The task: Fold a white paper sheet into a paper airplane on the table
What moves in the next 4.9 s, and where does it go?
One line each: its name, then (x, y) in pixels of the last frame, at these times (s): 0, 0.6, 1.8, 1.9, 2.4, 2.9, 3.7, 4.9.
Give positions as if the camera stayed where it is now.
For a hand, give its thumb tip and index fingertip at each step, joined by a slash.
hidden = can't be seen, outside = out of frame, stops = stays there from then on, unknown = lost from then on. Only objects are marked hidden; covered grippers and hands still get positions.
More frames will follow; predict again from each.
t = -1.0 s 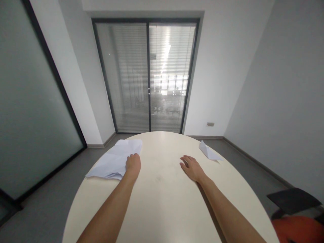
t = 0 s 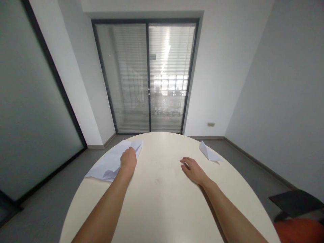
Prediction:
white paper sheet: (116, 160) (138, 146) (172, 177) (172, 177) (171, 178) (171, 178) (170, 175) (168, 169)
left hand: (129, 153)/(131, 153) (152, 147)/(153, 146) (170, 171)/(165, 161) (169, 171)/(165, 160) (169, 171)/(165, 160) (167, 170)/(164, 160) (164, 166)/(161, 158) (162, 165)/(162, 160)
right hand: (183, 165)/(180, 162) (182, 164)/(180, 161) (173, 168)/(174, 159) (174, 167)/(178, 158) (172, 169)/(175, 159) (170, 170)/(172, 160) (174, 168)/(177, 159) (170, 170)/(172, 160)

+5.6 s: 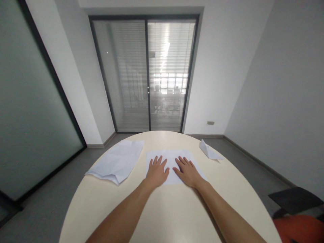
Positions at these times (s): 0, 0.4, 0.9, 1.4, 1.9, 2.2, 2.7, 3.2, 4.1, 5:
white paper sheet: (171, 167) (171, 166) (171, 166) (172, 166) (171, 168) (171, 169) (174, 174) (175, 174) (168, 165) (169, 166)
left hand: (168, 168)/(166, 159) (169, 169)/(166, 160) (169, 169)/(166, 159) (169, 168)/(165, 160) (168, 169)/(163, 161) (170, 172)/(168, 160) (172, 181)/(174, 168) (174, 178)/(174, 165) (167, 166)/(163, 159) (166, 168)/(164, 157)

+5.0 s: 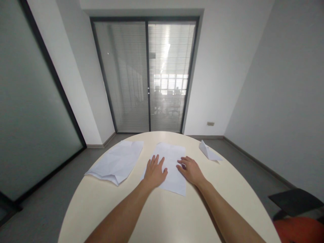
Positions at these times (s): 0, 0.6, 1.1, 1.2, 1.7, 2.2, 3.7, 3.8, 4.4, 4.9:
white paper sheet: (169, 167) (169, 167) (172, 168) (172, 168) (175, 167) (176, 166) (179, 170) (179, 170) (178, 164) (171, 162)
left hand: (166, 169)/(164, 158) (165, 168)/(164, 156) (164, 163)/(165, 157) (164, 163)/(165, 158) (160, 158)/(162, 157) (161, 156)/(162, 156) (167, 164)/(170, 160) (166, 164)/(170, 161) (165, 161)/(169, 159) (171, 169)/(169, 161)
right hand: (178, 165)/(177, 162) (179, 162)/(177, 162) (183, 157)/(180, 158) (184, 157)/(181, 157) (189, 154)/(186, 154) (190, 152)/(188, 152) (190, 156)/(190, 152) (191, 156)/(192, 151) (194, 156)/(193, 150) (175, 174)/(172, 162)

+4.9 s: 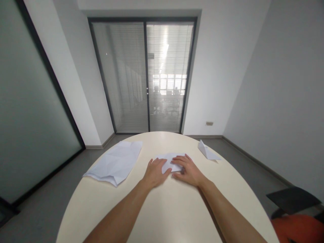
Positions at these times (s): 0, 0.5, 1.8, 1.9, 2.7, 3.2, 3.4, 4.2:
white paper sheet: (170, 163) (171, 162) (173, 160) (173, 162) (178, 170) (176, 164) stops
left hand: (170, 169)/(168, 161) (171, 171)/(169, 161) (168, 169)/(165, 163) (169, 169)/(166, 164) (170, 177)/(171, 171) (164, 165)/(157, 152) (162, 162)/(157, 150) (158, 160)/(156, 149)
right hand: (174, 175)/(171, 162) (183, 167)/(176, 162) (187, 154)/(189, 149) (185, 157)/(189, 151) (187, 162)/(191, 161) (191, 152)/(192, 153) (192, 152)/(193, 153) (186, 157)/(186, 154)

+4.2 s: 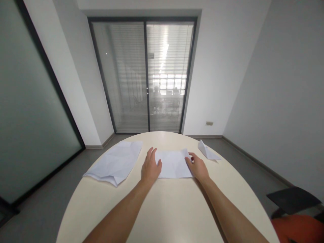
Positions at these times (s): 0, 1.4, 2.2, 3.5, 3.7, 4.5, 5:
white paper sheet: (174, 164) (174, 175) (175, 175) (174, 170) stops
left hand: (159, 160)/(157, 149) (174, 178)/(172, 172) (178, 180)/(174, 166) (171, 177)/(171, 165) (172, 176)/(171, 167) (171, 179)/(175, 168) (172, 177)/(172, 168)
right hand: (187, 157)/(187, 154) (175, 168)/(175, 160) (176, 167)/(178, 158) (181, 165)/(184, 157) (180, 164)/(183, 156) (180, 165)/(183, 154) (183, 162)/(183, 151)

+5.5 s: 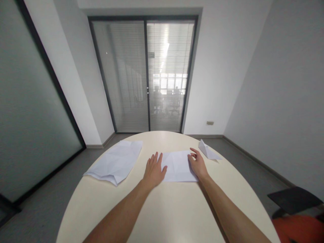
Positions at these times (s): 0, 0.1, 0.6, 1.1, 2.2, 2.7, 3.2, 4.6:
white paper sheet: (177, 167) (177, 167) (173, 169) (171, 169) (170, 156) (169, 157) (170, 156) (168, 166)
left hand: (165, 166)/(161, 154) (165, 166)/(161, 154) (165, 168)/(164, 159) (167, 167)/(165, 160) (172, 170)/(170, 165) (164, 166)/(167, 163) (163, 162)/(164, 161) (155, 158)/(157, 155)
right hand: (188, 154)/(190, 149) (188, 155)/(190, 149) (180, 161)/(179, 157) (174, 168)/(174, 160) (172, 170)/(170, 165) (177, 162)/(177, 168) (183, 155)/(181, 158) (176, 164)/(175, 160)

